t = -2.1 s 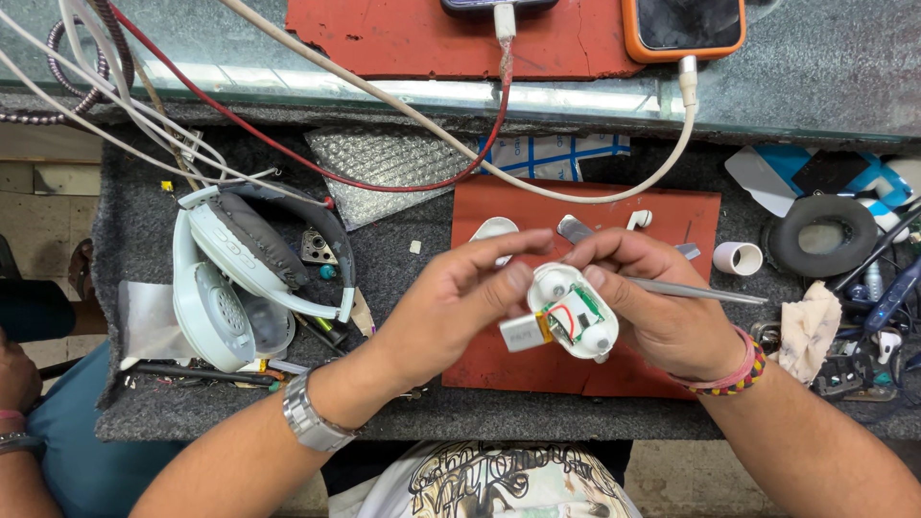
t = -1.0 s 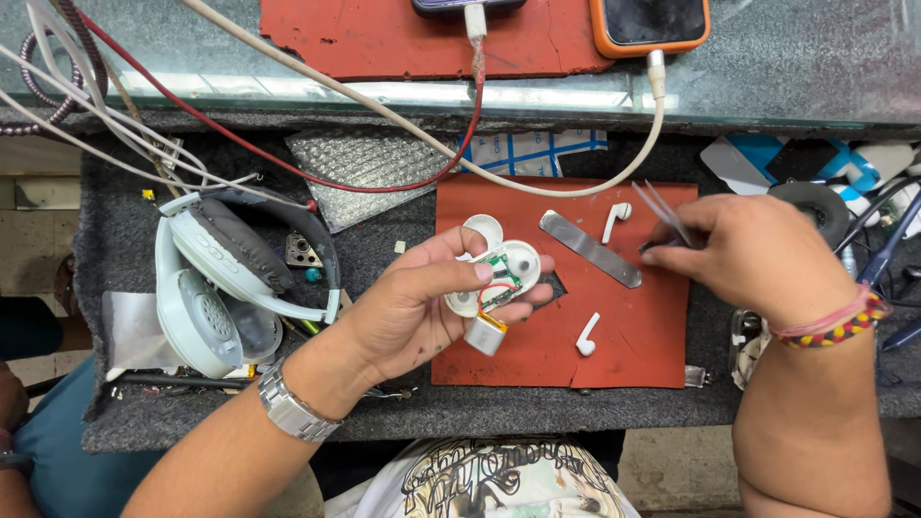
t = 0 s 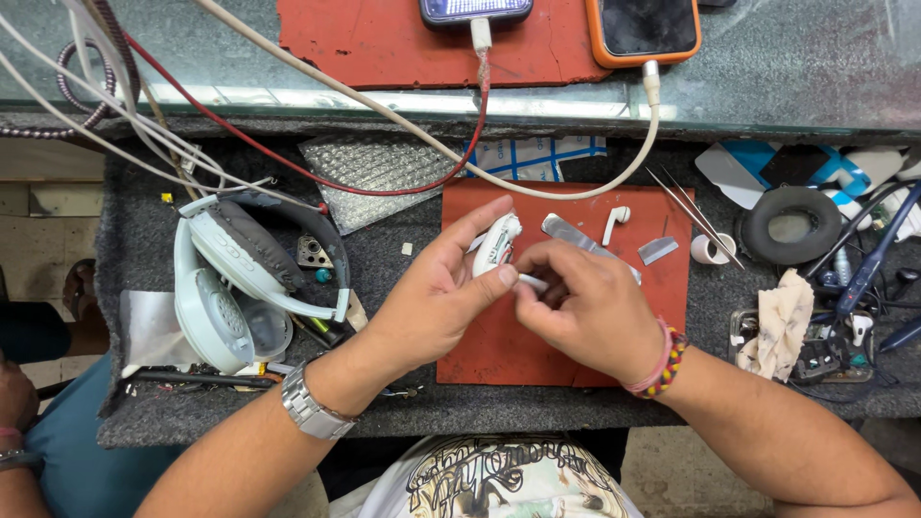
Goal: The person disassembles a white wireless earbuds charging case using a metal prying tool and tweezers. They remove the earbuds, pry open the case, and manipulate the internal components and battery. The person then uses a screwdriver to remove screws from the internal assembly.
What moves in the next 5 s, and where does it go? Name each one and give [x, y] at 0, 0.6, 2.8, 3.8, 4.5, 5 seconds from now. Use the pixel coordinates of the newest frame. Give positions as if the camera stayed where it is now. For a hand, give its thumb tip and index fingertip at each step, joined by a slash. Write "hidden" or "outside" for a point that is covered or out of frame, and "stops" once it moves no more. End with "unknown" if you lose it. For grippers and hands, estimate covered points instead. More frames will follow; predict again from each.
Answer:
white earbud case inner assembly with circuit board and battery: [495, 246] [490, 248] [426, 219] [244, 167] [372, 228] [406, 234]
left hand: [509, 273]/[514, 206] [482, 241]/[504, 204] [370, 170]/[464, 178] [127, 136]/[288, 132] [307, 170]/[417, 211] [362, 176]/[446, 201]
right hand: [515, 290]/[523, 268] [543, 277]/[536, 258] outside [659, 356]/[678, 314] [875, 363]/[890, 349] [577, 444]/[587, 405]

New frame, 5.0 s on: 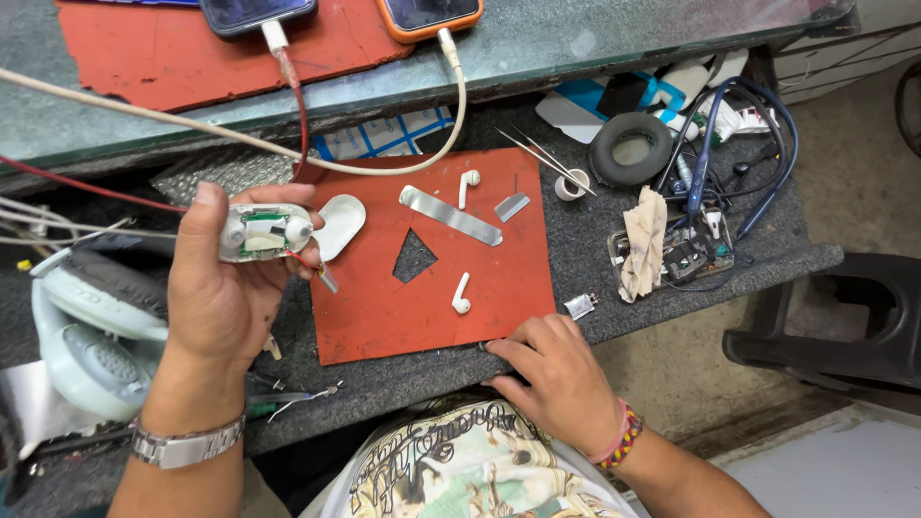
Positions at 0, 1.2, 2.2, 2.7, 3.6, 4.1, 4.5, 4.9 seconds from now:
white earbud case inner assembly with circuit board and battery: [265, 232] [213, 290] [205, 294] [207, 299] outside outside outside [164, 396]
red work mat with a hole: [429, 256] [449, 290] [515, 277] [386, 308] [438, 282] stops
black and green screwdriver: [249, 407] [249, 407] [249, 407] [249, 407] [249, 407] [249, 407] [262, 373] [319, 359]
left hand: [197, 186]/[300, 193] [126, 265]/[251, 245] [109, 272]/[246, 248] [112, 276]/[248, 259] outside outside outside [4, 422]/[219, 330]
right hand: [495, 386]/[493, 348] [543, 295]/[539, 283] [601, 254]/[598, 223] [476, 348]/[471, 291] [536, 257]/[552, 202] [341, 462]/[296, 442] [295, 417]/[297, 385] [355, 368]/[331, 340]

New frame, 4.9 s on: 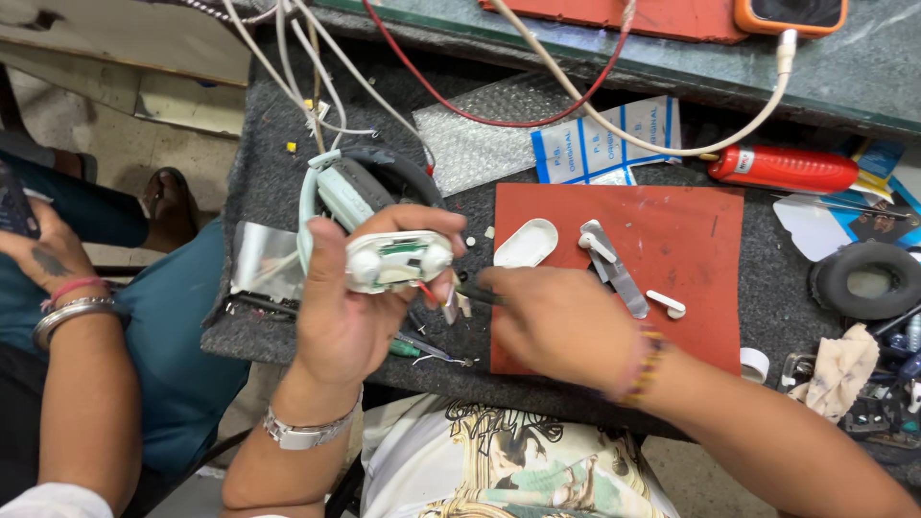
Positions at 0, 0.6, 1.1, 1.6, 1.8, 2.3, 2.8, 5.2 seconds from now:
white earbud case inner assembly with circuit board and battery: [397, 262] [526, 256] [535, 260] [545, 256] [544, 269] [535, 280] [550, 277] [565, 261]
black and green screwdriver: [486, 295] [621, 274] [609, 283] [609, 294] [602, 293] [587, 295] [660, 248] [686, 308]
left hand: [303, 222]/[447, 228] [496, 208]/[564, 241] [508, 221]/[570, 251] [529, 239]/[568, 250] [531, 244]/[564, 261] [528, 252]/[552, 278] [535, 224]/[584, 251] outside
right hand: [506, 318]/[492, 282] [624, 292]/[626, 259] [615, 301]/[618, 268] [612, 306]/[611, 279] [604, 313]/[605, 281] [598, 321]/[591, 292] [668, 276]/[664, 237] unknown

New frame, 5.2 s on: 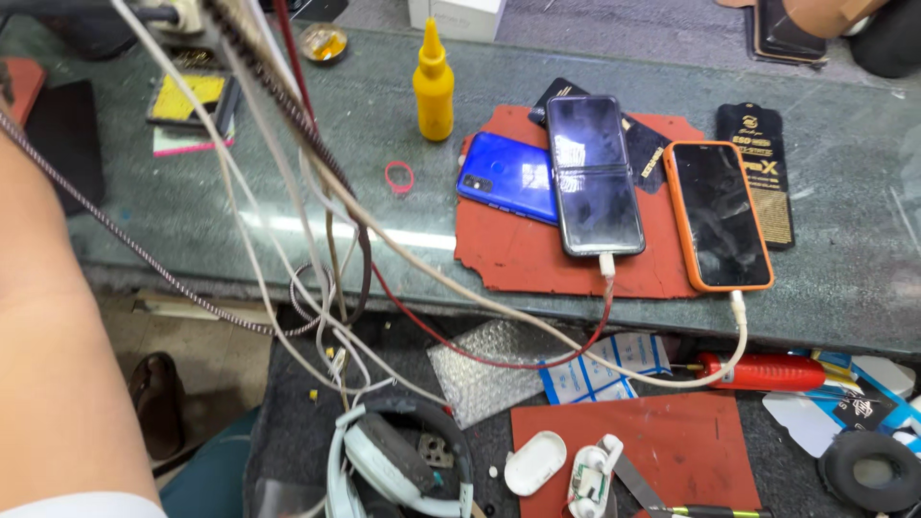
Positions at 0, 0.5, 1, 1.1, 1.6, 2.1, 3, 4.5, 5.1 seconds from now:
white earbud case inner assembly with circuit board and battery: [590, 482] [590, 482] [590, 482] [590, 482] [590, 482] [591, 480] [564, 478] [493, 453] [536, 491]
silver precision screwdriver: hidden hidden hidden hidden hidden [643, 462] [644, 479] [626, 478] outside
left hand: [114, 59]/[110, 55] [109, 56]/[109, 49] [160, 382]/[172, 374] [167, 441]/[182, 432] outside outside/[601, 447] outside/[587, 441] [464, 404]/[529, 413] [506, 441]/[580, 454]

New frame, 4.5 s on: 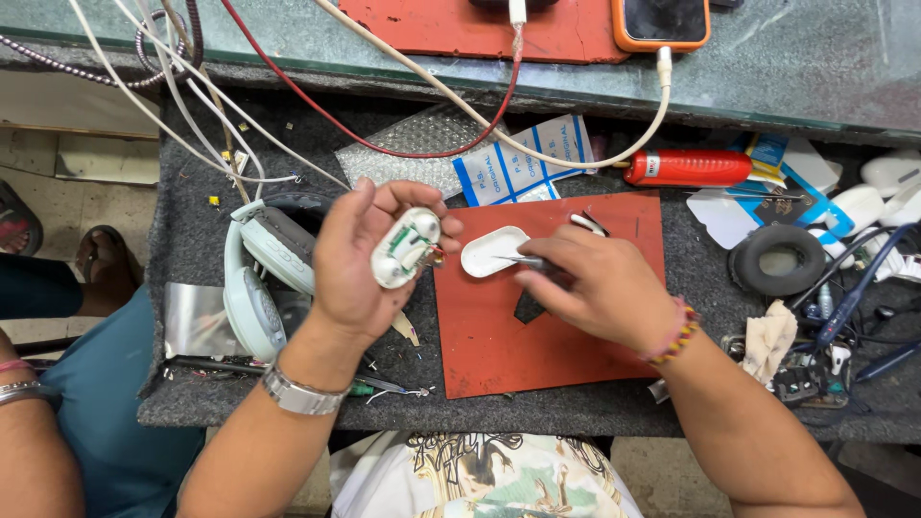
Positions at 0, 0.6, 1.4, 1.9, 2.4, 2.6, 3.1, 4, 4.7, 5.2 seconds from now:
white earbud case inner assembly with circuit board and battery: [406, 248] [448, 279] [448, 283] [448, 290] [456, 302] [454, 301] [454, 298] [446, 285] stops
silver precision screwdriver: [535, 262] [503, 303] [501, 310] [499, 317] [506, 326] [503, 326] [508, 318] [501, 312] [504, 311] [514, 313]
left hand: [364, 184]/[436, 197] [408, 219]/[489, 237] [412, 232]/[496, 244] [414, 251]/[497, 263] [427, 275]/[500, 274] [430, 273]/[499, 273] [424, 265]/[496, 265] [412, 257]/[490, 252] [419, 258]/[492, 255] [421, 258]/[492, 255]
right hand: [530, 279]/[525, 257] [511, 320]/[515, 300] [514, 325]/[515, 302] [513, 342]/[504, 311] [509, 338]/[509, 327] [505, 346]/[509, 321] [505, 336]/[511, 304] [510, 329]/[506, 303] [513, 323]/[509, 303] [511, 333]/[512, 302]

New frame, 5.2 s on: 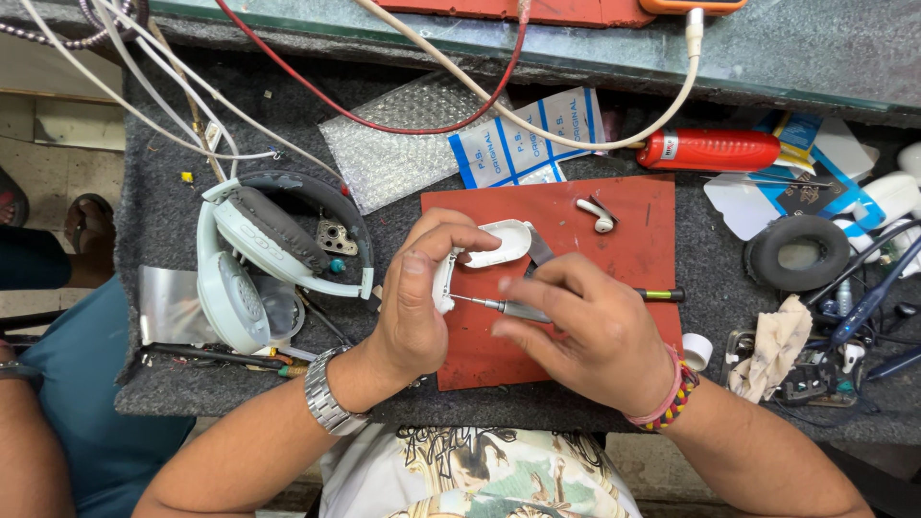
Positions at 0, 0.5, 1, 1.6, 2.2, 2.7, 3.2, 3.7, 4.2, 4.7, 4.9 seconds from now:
white earbud case inner assembly with circuit board and battery: [443, 279] [440, 278] [441, 266] [440, 258] [452, 276] [458, 289] [464, 291] [461, 303] [459, 314] [462, 304] [460, 298]
silver precision screwdriver: [511, 308] [508, 309] [519, 288] [553, 274] [531, 286] [514, 294] [516, 300] [505, 307] [513, 307] [512, 300] [507, 292]
left hand: [408, 252]/[489, 245] [404, 249]/[489, 242] [427, 233]/[484, 226] [450, 218]/[486, 214] [405, 212]/[501, 233] [434, 250]/[506, 244] [446, 272]/[510, 245] [453, 282]/[512, 258] [449, 273]/[513, 260] [454, 271]/[515, 244] [448, 263]/[513, 235]
right hand: [507, 329]/[510, 297] [507, 328]/[507, 292] [530, 308]/[527, 286] [555, 290]/[562, 265] [531, 301]/[540, 281] [523, 316]/[523, 290] [517, 317]/[528, 297] [513, 330]/[516, 301] [542, 343]/[512, 300] [523, 321]/[518, 295] [525, 316]/[518, 289]

